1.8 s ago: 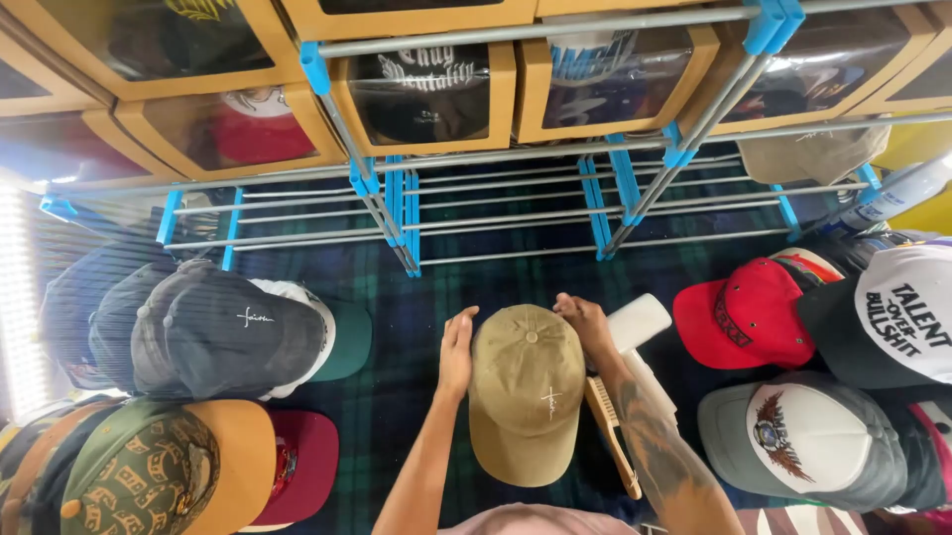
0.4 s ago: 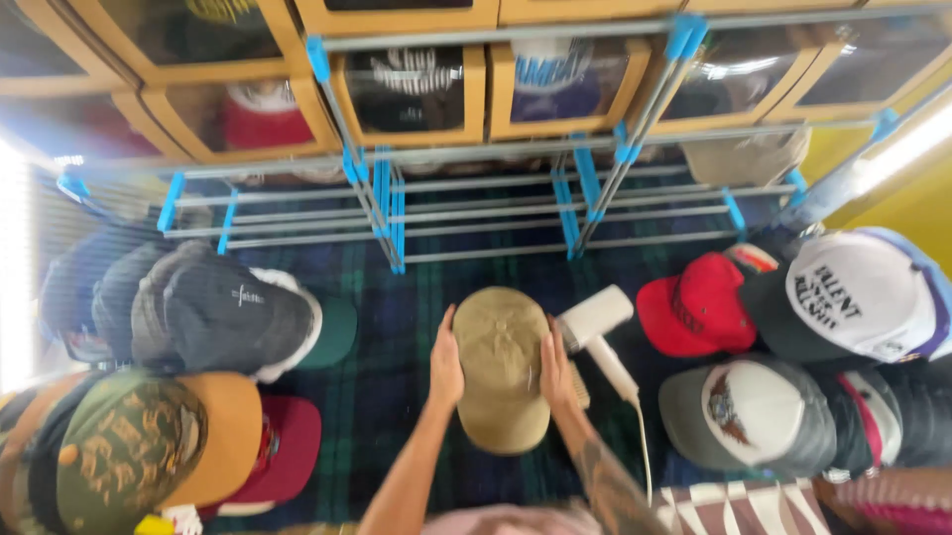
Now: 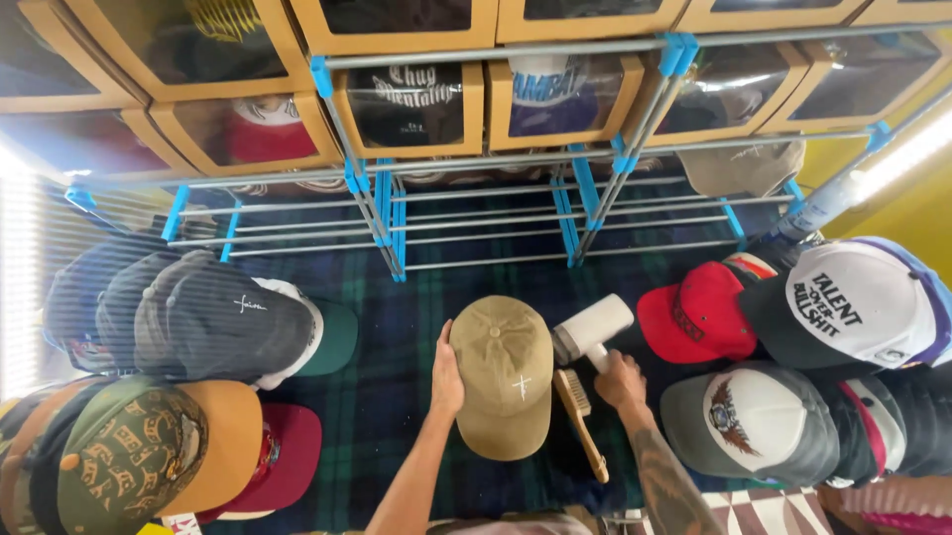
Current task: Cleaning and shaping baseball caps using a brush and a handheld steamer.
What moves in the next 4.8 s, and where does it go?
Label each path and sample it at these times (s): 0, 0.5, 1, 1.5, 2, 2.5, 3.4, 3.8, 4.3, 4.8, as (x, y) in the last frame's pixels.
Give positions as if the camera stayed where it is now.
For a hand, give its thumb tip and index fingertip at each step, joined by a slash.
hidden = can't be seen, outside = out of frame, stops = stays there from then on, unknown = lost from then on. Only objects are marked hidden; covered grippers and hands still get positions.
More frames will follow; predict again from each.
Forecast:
white handheld steamer: (593, 330) (618, 336) (619, 425) (595, 454) (591, 420) (592, 301) (575, 418) (595, 324) (532, 368) (628, 445)
left hand: (442, 344)/(450, 321) (448, 375)/(455, 373) (453, 390)/(460, 392) (439, 417)/(450, 422) (434, 423)/(448, 428) (445, 418)/(458, 425) (441, 416)/(456, 423) (444, 397)/(467, 407) stops
right hand: (597, 373)/(609, 354) (616, 372)/(625, 364) (591, 457)/(593, 477) (587, 484)/(593, 477) (589, 448)/(594, 452) (595, 349)/(600, 348) (593, 466)/(596, 467) (592, 376)/(596, 359) (550, 420)/(553, 417) (612, 496)/(616, 465)

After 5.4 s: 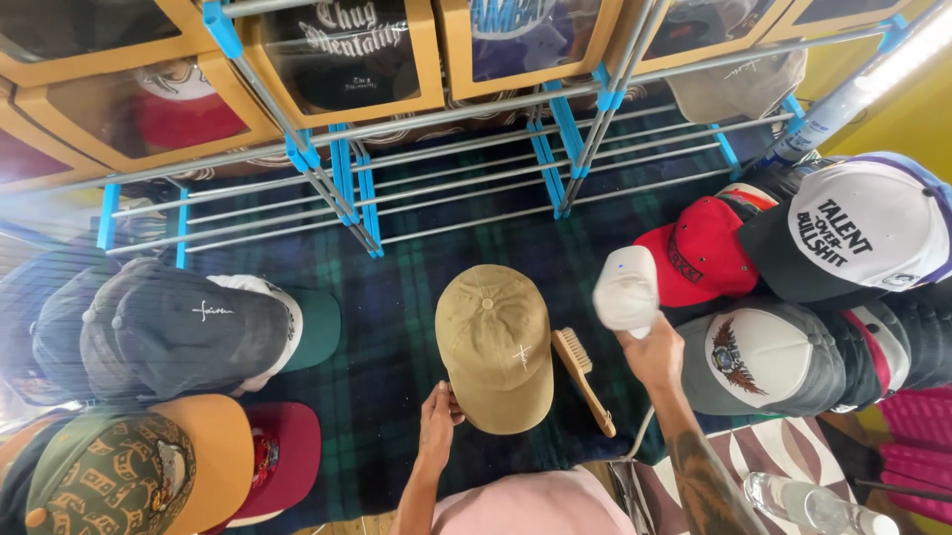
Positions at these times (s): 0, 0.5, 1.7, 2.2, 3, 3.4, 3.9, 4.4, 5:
white handheld steamer: (626, 291) (591, 279) (575, 280) stops
left hand: (441, 381)/(460, 400) (444, 388)/(461, 405) (442, 385)/(467, 384) (442, 385)/(467, 377) (445, 385)/(469, 382) (446, 382)/(462, 404) (445, 384)/(466, 398) (443, 382)/(469, 384) (444, 381)/(463, 373)
right hand: (617, 325)/(637, 321) (589, 312)/(613, 305) (577, 313)/(603, 310) (580, 319)/(604, 313) (579, 318)/(604, 315) (581, 319)/(606, 317) (581, 320)/(606, 320) (578, 322)/(607, 313) (586, 325)/(609, 315)

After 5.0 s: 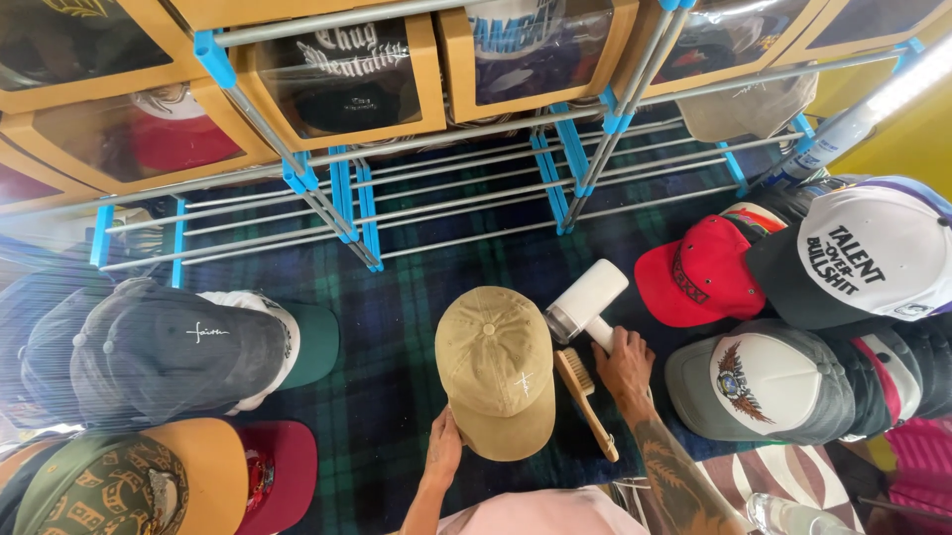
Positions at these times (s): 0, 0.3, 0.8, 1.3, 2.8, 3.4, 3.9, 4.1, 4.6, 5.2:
wooden brush: (586, 403) (586, 403) (594, 369) (542, 329) (568, 306) (507, 279) (591, 353) (551, 330) (498, 388) (550, 445)
left hand: (447, 405)/(467, 396) (448, 405)/(464, 392) (443, 395)/(474, 394) (446, 392)/(475, 387) (451, 288)/(488, 283) (449, 286)/(486, 284) (448, 283)/(478, 279) (458, 280)/(487, 282) stops
right hand: (593, 345)/(616, 336) (587, 346)/(611, 334) (600, 400)/(599, 391) (562, 358)/(571, 366) (586, 326)/(584, 333) (523, 292)/(530, 298) (602, 376)/(590, 397) (565, 364)/(577, 379) (516, 414)/(534, 399) (572, 455)/(585, 448)

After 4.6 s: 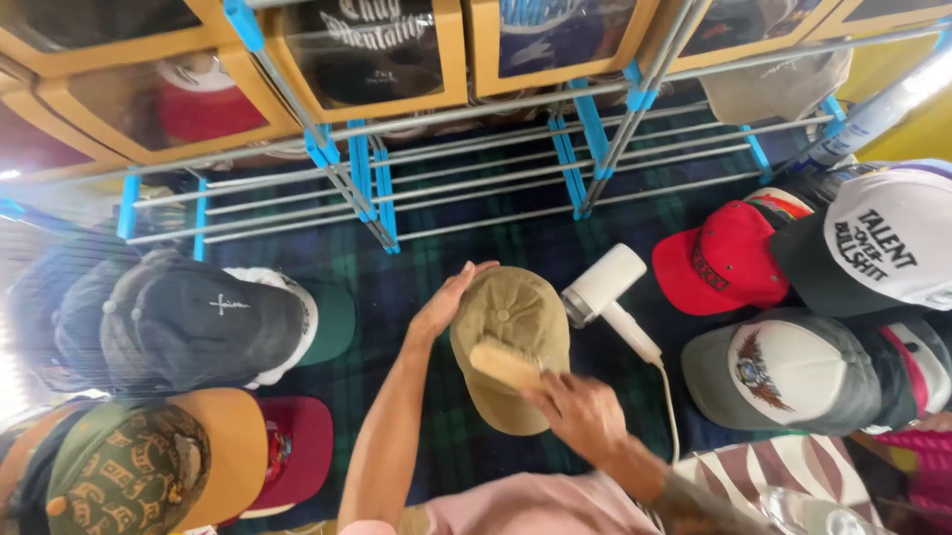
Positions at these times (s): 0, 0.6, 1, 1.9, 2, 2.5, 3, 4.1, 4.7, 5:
wooden brush: (509, 367) (559, 427) (609, 402) (496, 429) (517, 355) (468, 256) (483, 262) (572, 281) (576, 304) (572, 275)
left hand: (473, 262)/(501, 265) (472, 261)/(502, 266) (471, 260)/(502, 264) (422, 261)/(458, 254) (411, 296)/(434, 284) (493, 388)/(460, 359) (492, 389)/(461, 361) (553, 366)/(556, 311) (570, 376)/(578, 343) (547, 373)/(534, 333)
right hand: (527, 393)/(545, 379) (581, 438)/(595, 431) (618, 430)/(623, 454) (531, 445)/(539, 448) (549, 371)/(543, 374) (478, 236)/(474, 249) (493, 253)/(502, 264) (590, 298)/(585, 284) (597, 333)/(595, 311) (589, 299)/(590, 281)

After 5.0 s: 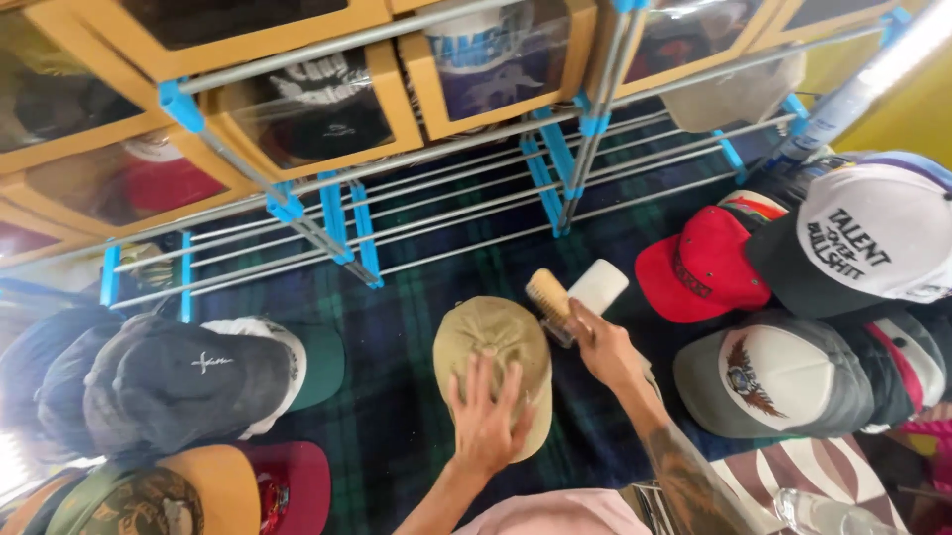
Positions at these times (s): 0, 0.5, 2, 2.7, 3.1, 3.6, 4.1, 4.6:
wooden brush: (553, 299) (496, 321) (512, 296) (497, 392) (487, 453) (472, 430) (561, 425) (530, 474)
left hand: (533, 404)/(517, 364) (437, 371)/(432, 341) (431, 381)/(429, 349) (478, 421)/(473, 436) (454, 420)/(481, 422) (483, 428)/(482, 419) (447, 406)/(473, 412) (467, 411)/(475, 403)
right hand: (572, 322)/(573, 302) (532, 327)/(511, 307) (529, 291)/(523, 288) (441, 370)/(440, 390) (520, 466)/(512, 439) (497, 459)/(506, 442) (580, 441)/(597, 436) (548, 480)/(564, 478)

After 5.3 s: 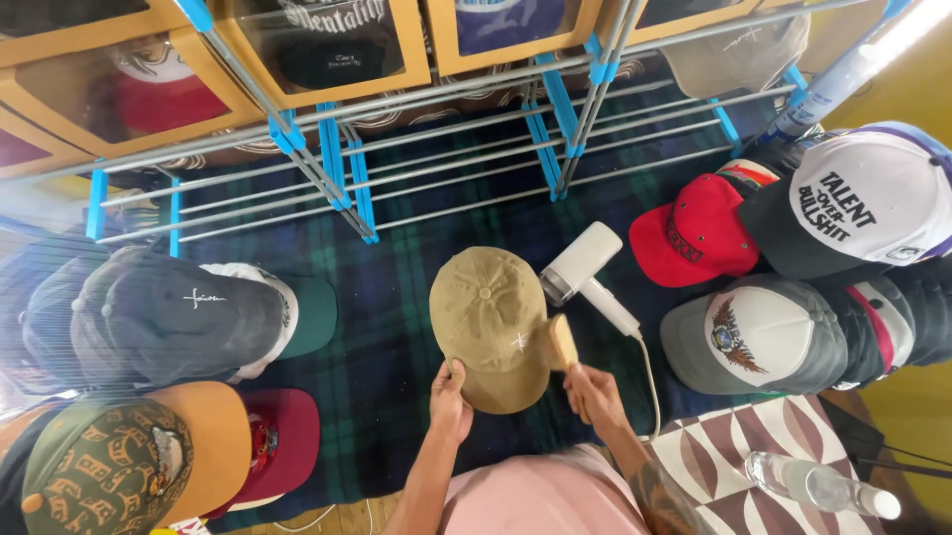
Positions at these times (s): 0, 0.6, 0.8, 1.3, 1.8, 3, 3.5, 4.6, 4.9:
wooden brush: (564, 348) (559, 351) (558, 341) (541, 268) (521, 247) (413, 287) (415, 311) (499, 236) (540, 241)
left hand: (458, 356)/(466, 347) (496, 270)/(496, 248) (491, 240)/(500, 247) (488, 231)/(491, 242) (440, 227)/(466, 237) (442, 355)/(451, 350) (460, 364)/(459, 380) (458, 369)/(471, 368) (448, 312)/(434, 282)
right hand: (574, 364)/(565, 384) (573, 346)/(556, 384) (574, 346)/(556, 387) (566, 275)/(567, 307) (541, 241)/(565, 273) (408, 270)/(448, 259) (418, 290)/(414, 291) (516, 238)/(527, 240) (555, 254)/(564, 262)

